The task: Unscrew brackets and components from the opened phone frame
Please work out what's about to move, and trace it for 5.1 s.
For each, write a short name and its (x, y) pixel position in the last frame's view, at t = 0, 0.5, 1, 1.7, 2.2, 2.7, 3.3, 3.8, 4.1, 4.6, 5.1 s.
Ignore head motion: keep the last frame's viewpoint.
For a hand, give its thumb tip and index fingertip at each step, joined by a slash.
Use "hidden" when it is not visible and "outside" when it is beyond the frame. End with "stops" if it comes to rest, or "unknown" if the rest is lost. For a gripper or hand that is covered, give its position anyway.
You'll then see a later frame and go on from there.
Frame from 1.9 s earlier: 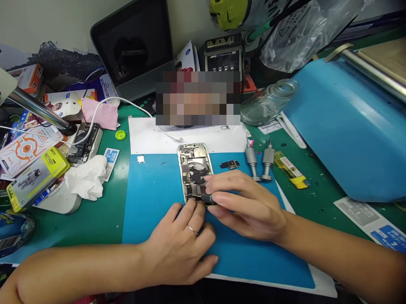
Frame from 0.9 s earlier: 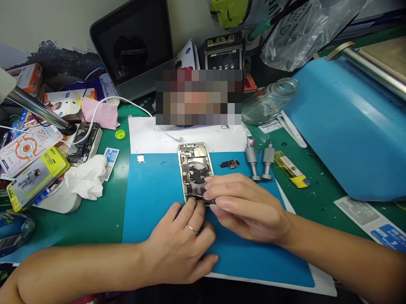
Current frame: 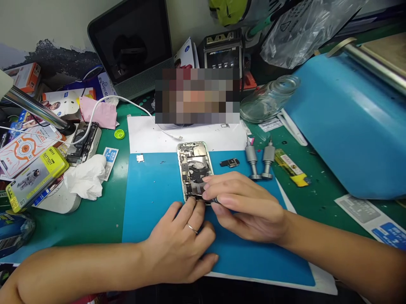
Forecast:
right hand: (216, 201)/(214, 208) (216, 202)/(212, 204) (217, 202)/(213, 204) (216, 200)/(213, 199) (213, 199)/(212, 198) (212, 201)/(211, 198) (213, 197)/(214, 192) (214, 205)/(209, 205) (213, 203)/(210, 203) stops

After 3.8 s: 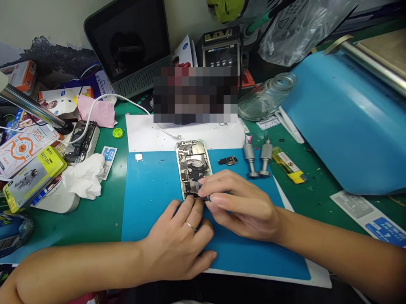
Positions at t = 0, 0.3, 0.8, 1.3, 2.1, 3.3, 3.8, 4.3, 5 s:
dark gray precision screwdriver: (209, 198) (211, 196) (211, 196) (210, 196) (225, 196) (187, 205) (228, 172) stops
left hand: (218, 254)/(207, 221) (217, 254)/(206, 221) (216, 252)/(205, 220) (217, 253)/(205, 222) (218, 254)/(206, 223) (221, 265)/(221, 253) (194, 201)/(186, 190) (197, 198)/(194, 196) (195, 194)/(195, 191)
right hand: (213, 202)/(208, 203) (212, 201)/(209, 201) (212, 201)/(210, 199) (211, 201)/(207, 198) (213, 197)/(230, 185) (196, 212)/(183, 208) (231, 170)/(247, 142) (233, 165)/(250, 142) (228, 168)/(239, 145)

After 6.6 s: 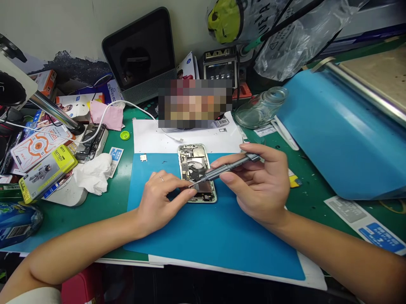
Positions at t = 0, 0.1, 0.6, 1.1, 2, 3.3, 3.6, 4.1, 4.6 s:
left hand: (194, 191)/(194, 188) (193, 191)/(194, 189) (192, 189)/(194, 189) (193, 188)/(194, 190) (196, 189)/(193, 194) (196, 192)/(191, 197) stops

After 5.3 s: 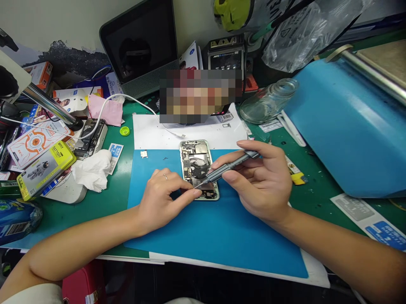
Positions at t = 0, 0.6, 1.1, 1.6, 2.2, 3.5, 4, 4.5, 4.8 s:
dark gray precision screwdriver: (227, 167) (228, 166) (233, 159) (212, 169) (211, 178) (200, 188) (198, 186) (195, 186) (194, 186)
left hand: (200, 190)/(193, 195) (199, 191)/(195, 193) (208, 216)/(197, 213) (213, 236)/(205, 200) (211, 237)/(203, 201) (210, 236)/(201, 201) (208, 233)/(198, 205) (207, 233)/(195, 210) (208, 234)/(196, 208)
right hand: (223, 172)/(241, 144) (225, 170)/(243, 142) (229, 162)/(253, 131) (207, 177)/(232, 146) (204, 185)/(212, 163) (199, 191)/(197, 179) (200, 195)/(191, 189) (204, 194)/(193, 190) (203, 195)/(192, 193)

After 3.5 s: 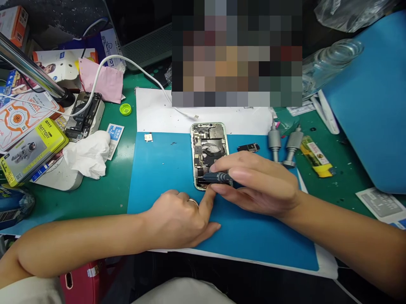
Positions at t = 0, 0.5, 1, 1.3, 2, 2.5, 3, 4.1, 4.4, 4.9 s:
dark gray precision screwdriver: (222, 178) (218, 176) (214, 175) (214, 176) (214, 179) (213, 178) (215, 179) (215, 180) (216, 176) (217, 177)
left hand: (218, 227)/(209, 190) (216, 224)/(206, 194) (215, 224)/(202, 199) (215, 224)/(203, 197) (216, 225)/(202, 198) (216, 223)/(204, 197) (216, 224)/(199, 206) (216, 224)/(206, 194) (216, 224)/(202, 198) (216, 225)/(206, 195)
right hand: (215, 181)/(228, 168) (217, 186)/(213, 180) (225, 186)/(213, 181) (224, 187)/(212, 184) (227, 188)/(213, 186) (224, 190)/(212, 186) (223, 190)/(214, 187) (220, 190)/(215, 186) (217, 183)/(217, 176) (219, 184)/(219, 175)

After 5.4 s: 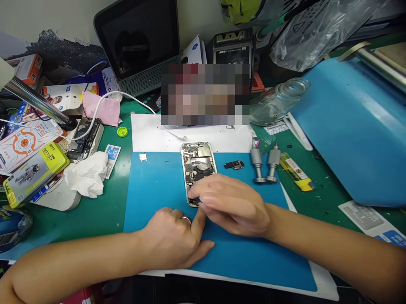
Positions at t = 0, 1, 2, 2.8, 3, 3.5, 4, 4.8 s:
dark gray precision screwdriver: (199, 200) (206, 198) (203, 197) (201, 198) (201, 197) (222, 176) (236, 173) (228, 164)
left hand: (211, 244)/(200, 213) (211, 243)/(201, 208) (212, 242)/(200, 212) (211, 243)/(202, 209) (211, 242)/(202, 209) (210, 243)/(201, 202) (211, 244)/(202, 202) (208, 241)/(192, 194)
right hand: (204, 206)/(198, 202) (208, 204)/(205, 195) (207, 205)/(204, 193) (206, 205)/(198, 194) (205, 205)/(201, 193) (217, 181)/(254, 154) (227, 176)/(270, 146) (215, 171)/(240, 150)

